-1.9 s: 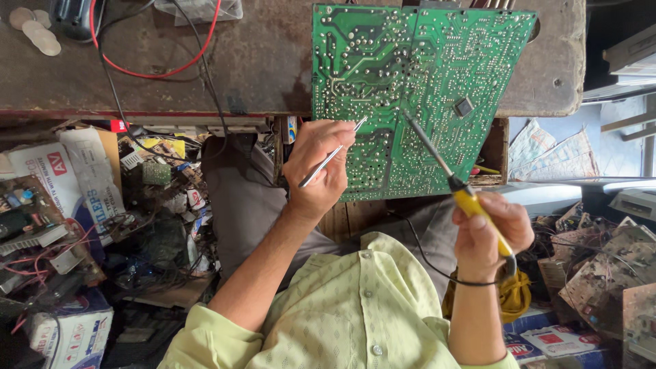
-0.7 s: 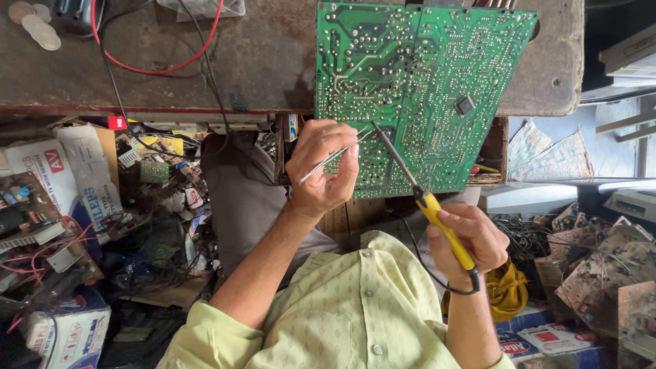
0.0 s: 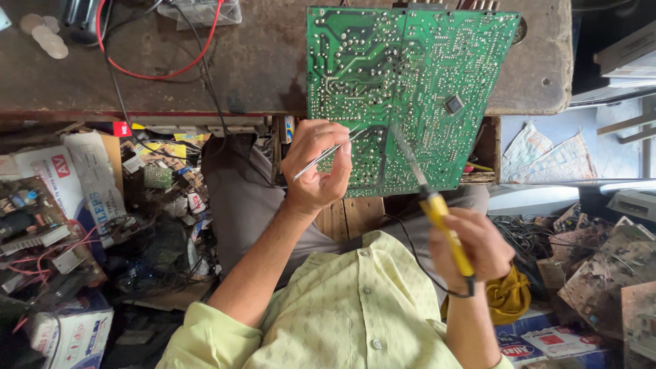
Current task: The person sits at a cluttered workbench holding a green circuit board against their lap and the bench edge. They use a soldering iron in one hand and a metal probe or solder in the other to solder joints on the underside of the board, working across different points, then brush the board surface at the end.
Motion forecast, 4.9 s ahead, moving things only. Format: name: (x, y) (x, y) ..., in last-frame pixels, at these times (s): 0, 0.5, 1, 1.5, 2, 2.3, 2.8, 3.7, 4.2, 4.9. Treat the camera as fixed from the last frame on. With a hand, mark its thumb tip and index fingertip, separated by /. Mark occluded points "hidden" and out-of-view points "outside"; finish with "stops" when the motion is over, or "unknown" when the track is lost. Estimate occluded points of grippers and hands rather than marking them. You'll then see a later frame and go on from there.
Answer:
yellow soldering iron: (433, 203) (544, 183) (571, 181) (497, 218) hidden hidden hidden hidden hidden hidden
metal tweezers: (328, 153) (325, 153) (326, 154) (237, 79) (266, 47) (262, 55) (268, 55) (396, 194) (395, 218) (412, 221)
green circuit board: (404, 99) (404, 99) (404, 99) (404, 99) (396, 99) (392, 107) (390, 107) (399, 96) (399, 96) (390, 102)
left hand: (345, 144)/(344, 137) (344, 141)/(342, 136) (346, 141)/(343, 135) (262, 53)/(252, 39) (287, 25)/(287, 55) (280, 55)/(278, 64) (282, 56)/(279, 73) (392, 209)/(361, 213) (385, 206)/(359, 214) (304, 143)/(300, 122)
right hand: (440, 221)/(454, 216) (523, 233)/(551, 214) (557, 235)/(582, 225) (484, 209)/(494, 202) (390, 140)/(376, 132) (369, 124)/(358, 118) (355, 124)/(348, 116) (377, 235)/(365, 225) (380, 227)/(373, 223) (390, 221)/(400, 214)

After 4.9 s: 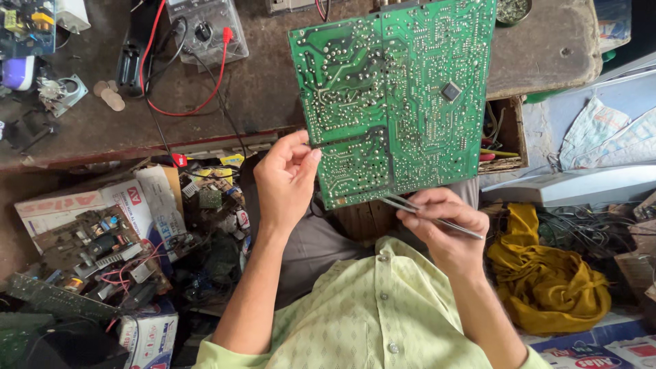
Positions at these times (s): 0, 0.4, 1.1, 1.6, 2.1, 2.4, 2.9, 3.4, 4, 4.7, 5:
metal tweezers: (433, 217) (422, 165) (408, 170) (394, 170) (400, 172) (423, 166) (415, 161) (417, 148) (421, 131) (424, 124) (410, 145)
right hand: (410, 220)/(419, 212) (395, 152)/(408, 154) (389, 149)/(399, 158) (384, 155)/(393, 158) (395, 162)/(400, 166) (400, 157)/(407, 161) (396, 150)/(407, 158) (397, 141)/(407, 149) (406, 120)/(414, 127) (406, 123)/(416, 131) (405, 131)/(413, 138)

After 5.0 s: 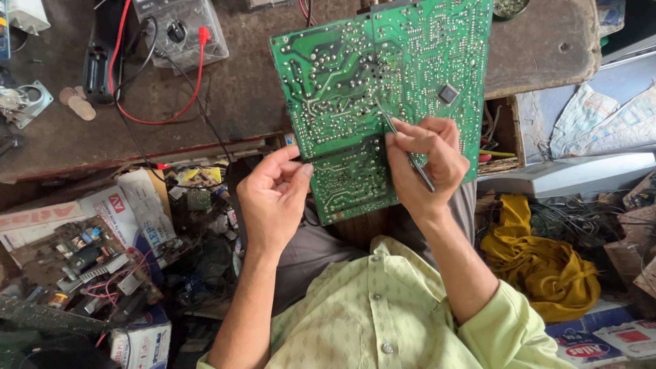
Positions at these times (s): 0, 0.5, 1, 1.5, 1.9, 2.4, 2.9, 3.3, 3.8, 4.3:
metal tweezers: (406, 150) (410, 160) (418, 156) (549, 77) (513, 59) stops
yellow toothbrush: (497, 154) (497, 154) (497, 154) (497, 154) (497, 154) (527, 139) (456, 120) (328, 177) (326, 150) (346, 63)
left hand: (309, 167)/(303, 147) (307, 166)/(301, 147) (306, 167)/(300, 147) (297, 167)/(292, 148) (272, 170)/(266, 155) (301, 177)/(297, 160) (285, 148)/(295, 166) (296, 156)/(299, 174) (299, 149)/(306, 164) (303, 151)/(307, 168)
right hand: (399, 131)/(408, 139) (399, 142)/(406, 149) (403, 145)/(413, 147) (550, 59)/(559, 51) (498, 131)/(496, 120) (550, 145)/(546, 139) (478, 151)/(485, 124) (386, 182)/(377, 168) (389, 170)/(380, 154) (398, 110)/(395, 82)

